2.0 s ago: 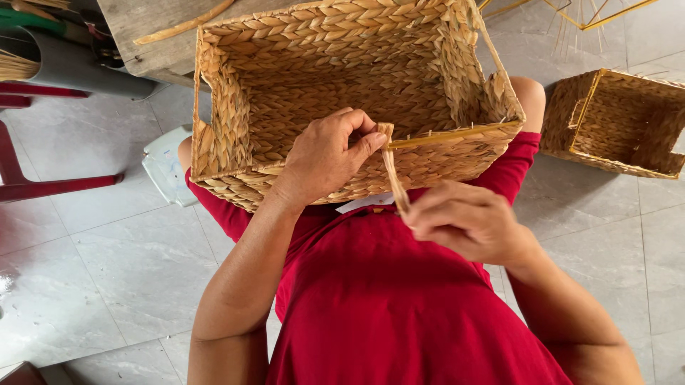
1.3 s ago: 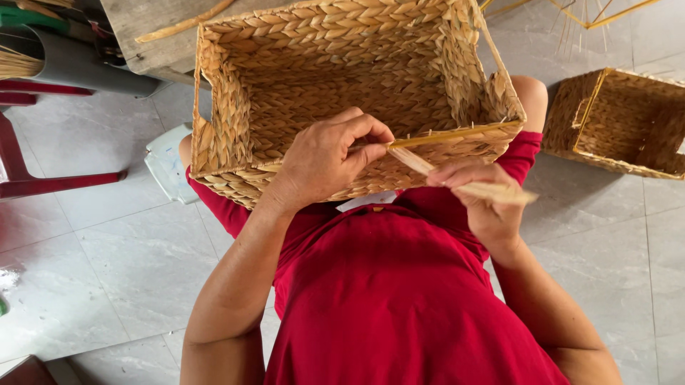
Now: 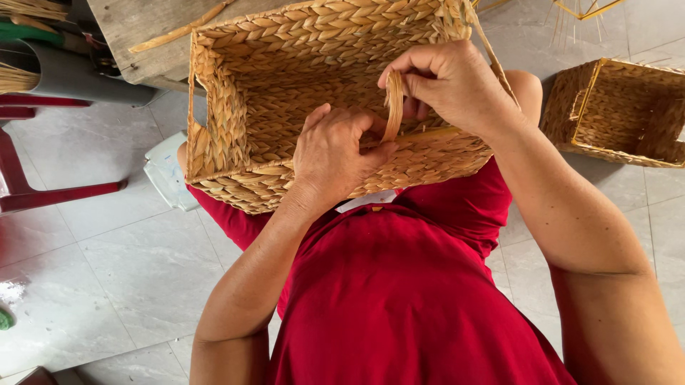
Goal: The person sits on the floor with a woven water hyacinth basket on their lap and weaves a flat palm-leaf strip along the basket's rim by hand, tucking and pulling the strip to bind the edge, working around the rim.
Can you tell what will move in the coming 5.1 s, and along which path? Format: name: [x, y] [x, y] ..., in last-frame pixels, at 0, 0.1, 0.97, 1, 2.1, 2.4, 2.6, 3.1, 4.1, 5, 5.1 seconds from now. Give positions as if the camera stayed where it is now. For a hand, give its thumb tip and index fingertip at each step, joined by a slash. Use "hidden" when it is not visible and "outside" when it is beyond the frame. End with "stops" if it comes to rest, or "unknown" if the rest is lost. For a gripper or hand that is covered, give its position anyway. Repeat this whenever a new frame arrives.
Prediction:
flat palm-leaf strip: [395, 102] [395, 99] [398, 102] [397, 103] [396, 147] [408, 183] [415, 184] [429, 195] [402, 109] [408, 126] [407, 127]
left hand: [395, 148]/[379, 137] [396, 147]/[379, 137] [393, 148]/[377, 135] [392, 148]/[377, 135] [388, 135]/[376, 141] [391, 129]/[380, 138] [390, 129]/[380, 137] [389, 150]/[390, 134] [404, 149]/[392, 132] [389, 136]/[380, 137] [388, 131]/[381, 134]
right hand: [398, 75]/[383, 78] [399, 75]/[382, 77] [399, 82]/[388, 80] [400, 82]/[388, 80] [402, 189]/[402, 186] [436, 176]/[420, 167] [411, 170]/[398, 162] [405, 178]/[399, 169] [409, 87]/[395, 86] [440, 123]/[436, 109] [421, 148]/[420, 137]

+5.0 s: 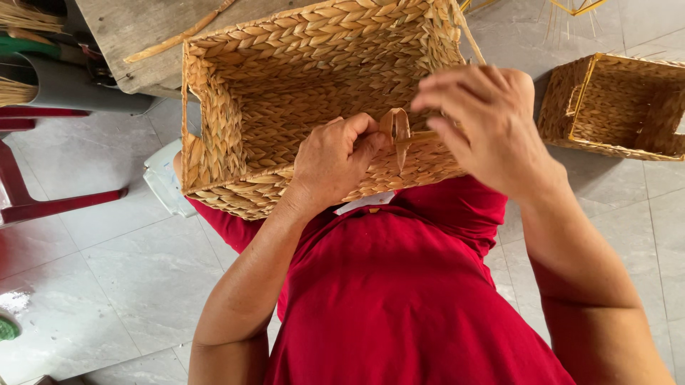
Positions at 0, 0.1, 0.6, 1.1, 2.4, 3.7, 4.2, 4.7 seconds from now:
flat palm-leaf strip: [400, 128] [400, 129] [439, 163] [412, 172] [405, 116] [397, 117] [399, 121] [399, 124]
left hand: [382, 138]/[373, 140] [381, 134]/[374, 137] [392, 129]/[382, 130] [385, 150]/[394, 134] [394, 141]/[387, 134] [396, 146]/[379, 127] [401, 139]/[381, 134] [397, 126]/[384, 134]
right hand: [432, 125]/[427, 111] [414, 149]/[412, 139] [464, 168]/[471, 169] [423, 202]/[432, 203] [427, 78]/[433, 86] [402, 107]/[387, 102] [405, 126]/[396, 116] [407, 150]/[415, 142]

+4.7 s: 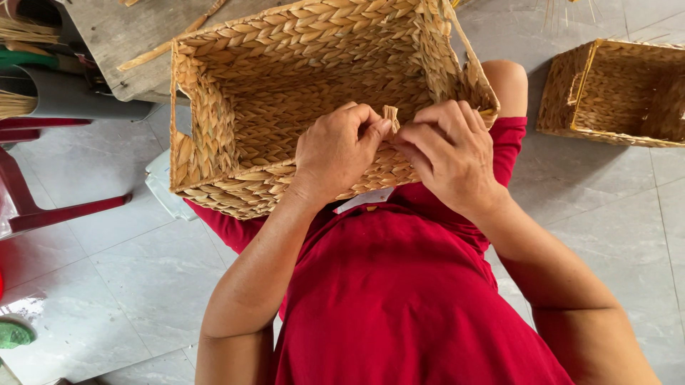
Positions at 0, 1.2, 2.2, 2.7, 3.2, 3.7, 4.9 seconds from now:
flat palm-leaf strip: [392, 122] [383, 89] [404, 121] [408, 126] [416, 133] [412, 137] [405, 124]
left hand: [390, 123]/[378, 132] [399, 129]/[387, 127] [407, 142]/[391, 125] [393, 132]/[389, 129] [396, 131]/[386, 123] [392, 143]/[402, 128] [411, 140]/[388, 123]
right hand: [401, 148]/[408, 139] [387, 94]/[371, 80] [416, 115]/[412, 102] [427, 123]/[425, 105] [426, 146]/[436, 145] [413, 141]/[422, 140] [410, 122]/[412, 112]

